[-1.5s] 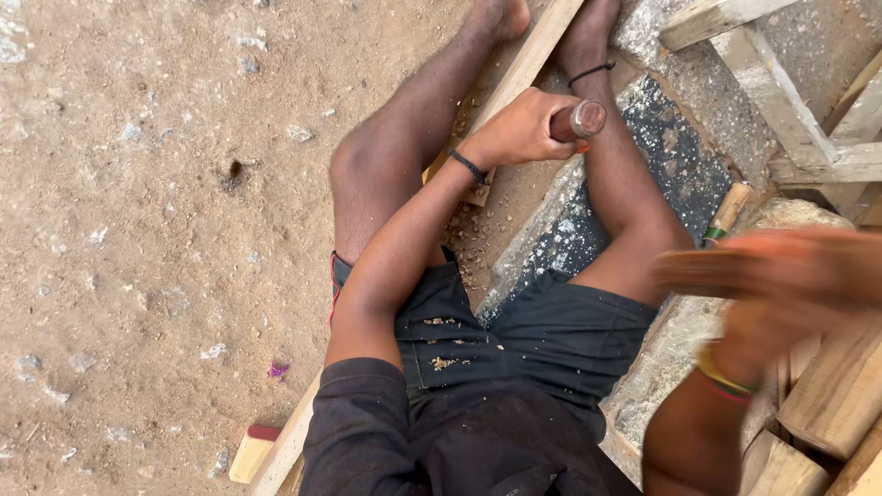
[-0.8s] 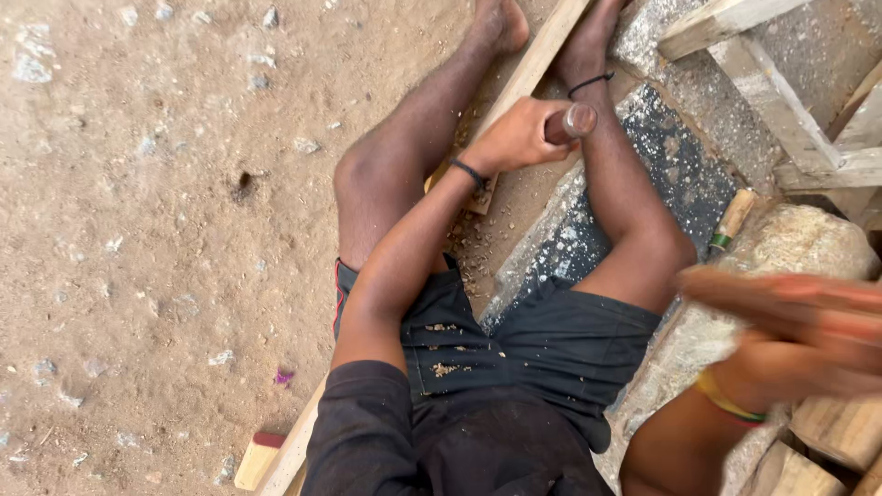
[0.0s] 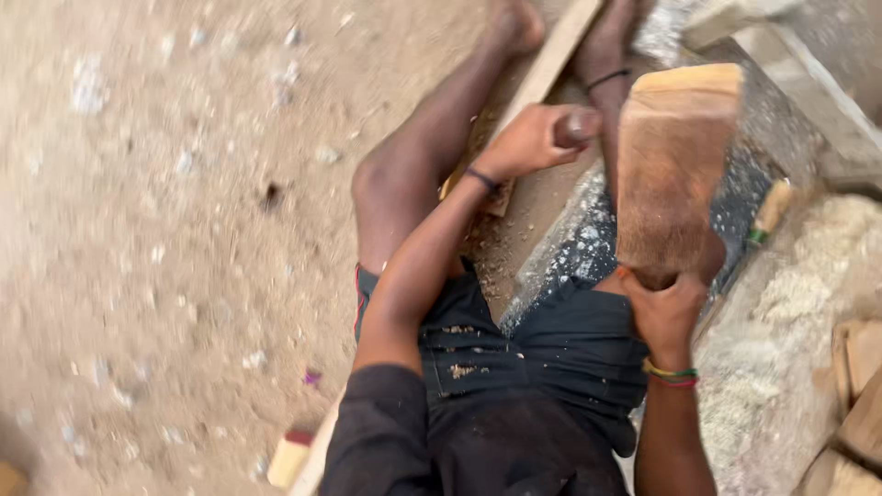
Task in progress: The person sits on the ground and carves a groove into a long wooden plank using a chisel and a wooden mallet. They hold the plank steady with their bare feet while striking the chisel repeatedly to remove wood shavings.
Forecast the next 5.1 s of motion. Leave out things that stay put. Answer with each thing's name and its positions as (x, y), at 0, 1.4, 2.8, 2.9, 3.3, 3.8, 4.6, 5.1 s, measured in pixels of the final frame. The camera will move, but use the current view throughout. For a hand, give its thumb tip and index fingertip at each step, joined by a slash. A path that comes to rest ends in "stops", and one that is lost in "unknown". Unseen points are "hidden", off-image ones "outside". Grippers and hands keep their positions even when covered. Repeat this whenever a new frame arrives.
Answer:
chisel with dark wooden handle: (572, 128) (560, 140) (555, 142) (555, 144) (552, 141) (548, 137) (504, 204) (477, 246)
wooden mallet: (670, 186) (840, 323) hidden hidden (591, 203) (851, 309) (595, 156) (550, 212)
left hand: (578, 164)/(586, 133) (574, 164)/(573, 139) (562, 173)/(552, 153) (562, 175)/(553, 154) (556, 168)/(547, 150) (557, 169)/(544, 152) (558, 177)/(565, 146) (491, 265)/(494, 247)
right hand: (622, 271)/(656, 281) (701, 273)/(730, 271) outside (627, 2)/outside (587, 268)/(616, 238) (662, 142)/(673, 127) (602, 241)/(634, 221) (554, 268)/(558, 264)

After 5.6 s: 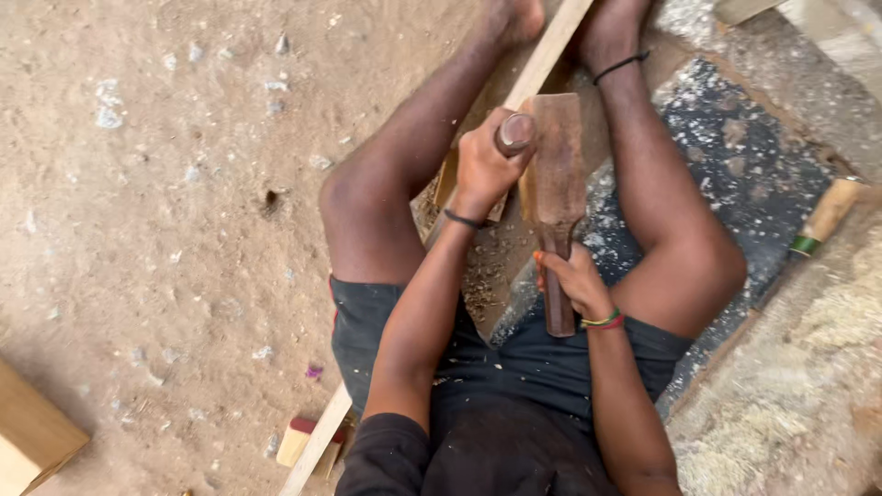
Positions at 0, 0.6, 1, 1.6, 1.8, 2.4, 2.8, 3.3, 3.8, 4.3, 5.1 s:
chisel with dark wooden handle: (511, 136) (515, 105) (474, 157) (534, 52) (530, 69) (529, 62) (541, 73) (511, 99) (487, 100) (534, 149) (492, 86)
wooden mallet: (555, 193) (551, 194) (654, 223) (675, 237) (674, 238) (678, 234) (667, 246) (653, 239) (675, 251) (743, 278) (725, 273)
left hand: (531, 131)/(517, 117) (538, 129)/(534, 100) (499, 142)/(488, 146) (543, 77)/(534, 63) (537, 78)/(529, 70) (539, 84)/(524, 77) (551, 92)/(536, 85) (538, 105)/(521, 94) (532, 114)/(516, 102) (561, 171)/(552, 140) (532, 96)/(521, 58)
right hand: (539, 254)/(539, 258) (537, 258)/(541, 264) (622, 291)/(620, 306) (648, 303)/(648, 312) (648, 305)/(646, 310) (655, 298)/(652, 310) (656, 310)/(654, 315) (647, 303)/(645, 311) (662, 319)/(659, 318) (705, 344)/(690, 335) (688, 341)/(680, 338)

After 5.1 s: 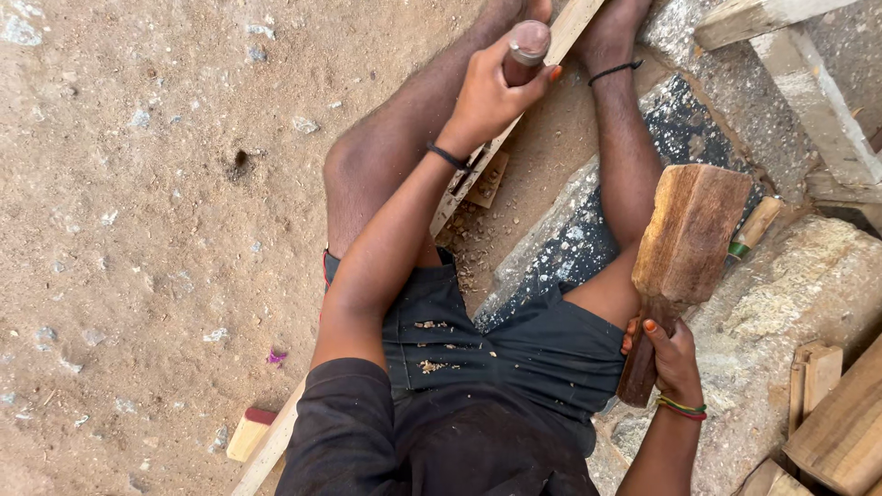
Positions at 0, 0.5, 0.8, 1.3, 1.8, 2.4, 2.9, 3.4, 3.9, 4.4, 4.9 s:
chisel with dark wooden handle: (520, 62) (571, 78) (580, 94) (572, 84) (572, 93) (570, 129) (564, 130) (570, 135) (566, 140) (574, 134) (550, 132)
wooden mallet: (679, 262) (675, 256) (674, 254) (671, 255) (769, 246) (860, 389) (649, 179) (852, 365) (668, 168) (860, 386) (645, 154)
left hand: (556, 77)/(550, 41) (596, 101)/(594, 63) (600, 121)/(596, 84) (598, 111)/(599, 63) (595, 120)/(592, 75) (588, 151)/(580, 117) (580, 157)/(590, 122) (582, 165)/(584, 138) (585, 158)/(584, 134) (578, 167)/(583, 144) (564, 171)/(582, 137)
right hand: (648, 318)/(637, 319) (642, 315)/(640, 314) (639, 313)/(640, 313) (634, 312)/(639, 311) (669, 306)/(676, 300) (863, 355)/outside (621, 285)/(665, 273) (802, 326)/(827, 325) (642, 275)/(689, 260) (836, 349)/(879, 356) (632, 258)/(674, 242)

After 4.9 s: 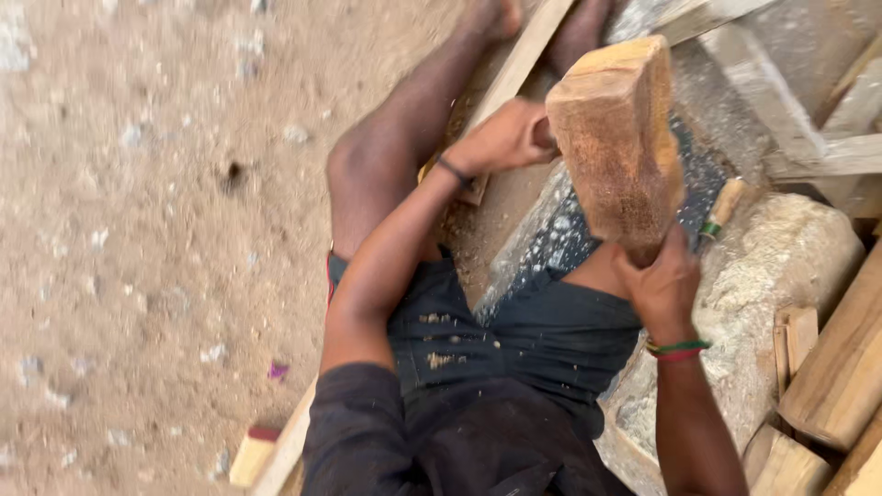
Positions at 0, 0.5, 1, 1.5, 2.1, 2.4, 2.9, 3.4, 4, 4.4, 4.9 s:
chisel with dark wooden handle: (543, 134) (561, 131) (555, 129) (558, 128) (554, 137) (544, 113) (542, 130) (528, 122) (543, 124) (545, 129) (519, 154)
wooden mallet: (623, 154) (814, 321) (791, 212) (816, 269) (786, 208) (623, 164) (611, 147) (599, 129) (872, 260) (807, 227) (576, 181)
left hand: (557, 167)/(571, 137) (565, 159)/(567, 139) (558, 158)/(560, 133) (565, 159)/(565, 136) (558, 163)/(560, 138) (553, 148)/(563, 124) (552, 158)/(546, 138) (542, 156)/(543, 136) (551, 155)/(543, 136) (552, 157)/(544, 136) (520, 191)/(518, 176)
right hand: (618, 247)/(653, 231) (782, 277)/(796, 277) (609, 233)/(636, 212) (675, 285)/(708, 274) (628, 244)/(668, 214) (589, 262)/(611, 258) outside (601, 201)/(639, 178) (629, 14)/(679, 9) (585, 118)/(632, 86) (557, 263)/(580, 243)

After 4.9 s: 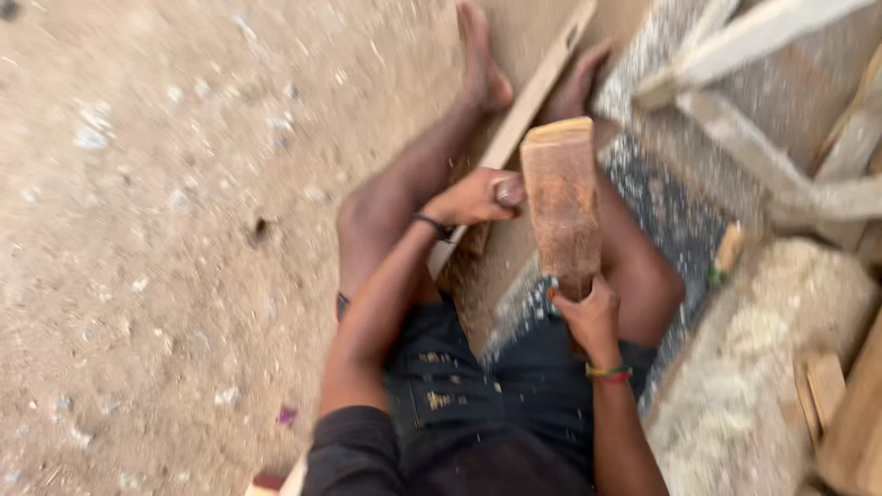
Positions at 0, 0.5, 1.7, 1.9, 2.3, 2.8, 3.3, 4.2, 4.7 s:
chisel with dark wooden handle: (507, 192) (527, 172) (523, 129) (538, 132) (532, 121) (560, 237) (551, 252) (559, 241) (559, 235)
wooden mallet: (565, 214) (566, 230) (523, 233) (526, 233) (526, 235) (526, 228) (528, 236) (559, 232) (752, 322)
left hand: (510, 225)/(508, 211) (539, 175)/(534, 177) (537, 136)/(522, 129) (551, 149)/(548, 149) (546, 138)/(545, 113) (600, 281)/(607, 255) (587, 293)/(593, 273) (599, 278)/(611, 248) (591, 258)/(588, 238)
right hand: (552, 293)/(573, 272) (537, 278)/(536, 284) (507, 278)/(509, 286) (507, 279)/(512, 289) (507, 279)/(512, 288) (510, 285)/(513, 289) (514, 294)/(513, 301) (534, 299)/(536, 303) (651, 346)/(652, 350)

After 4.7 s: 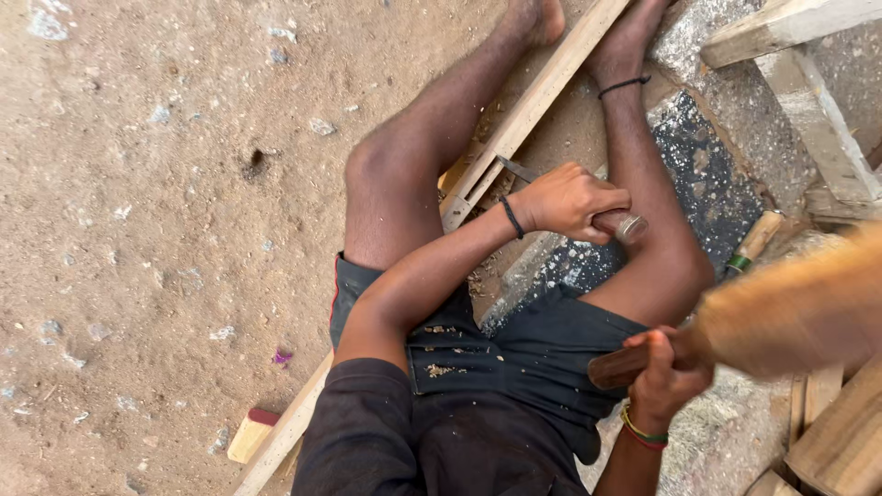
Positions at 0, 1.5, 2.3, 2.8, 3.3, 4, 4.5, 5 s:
chisel with dark wooden handle: (579, 201) (553, 148) (568, 146) (563, 123) (566, 131) (527, 150) (571, 71) (553, 63)
wooden mallet: (772, 314) (646, 190) (787, 178) (741, 154) (665, 171) (598, 187) (547, 205) (542, 189)
left hand: (610, 230)/(611, 208) (570, 165)/(565, 138) (570, 158)/(572, 119) (571, 145)/(574, 118) (577, 160)/(573, 132) (546, 149)/(537, 138) (585, 84)/(571, 69) (561, 79)/(544, 76)
right hand: (659, 327)/(659, 329) (629, 281)/(674, 277) (674, 265)/(722, 260) (654, 272)/(693, 262) (654, 243)/(699, 222) (561, 259)/(567, 252) (528, 255)/(529, 263) (524, 248)/(529, 259)

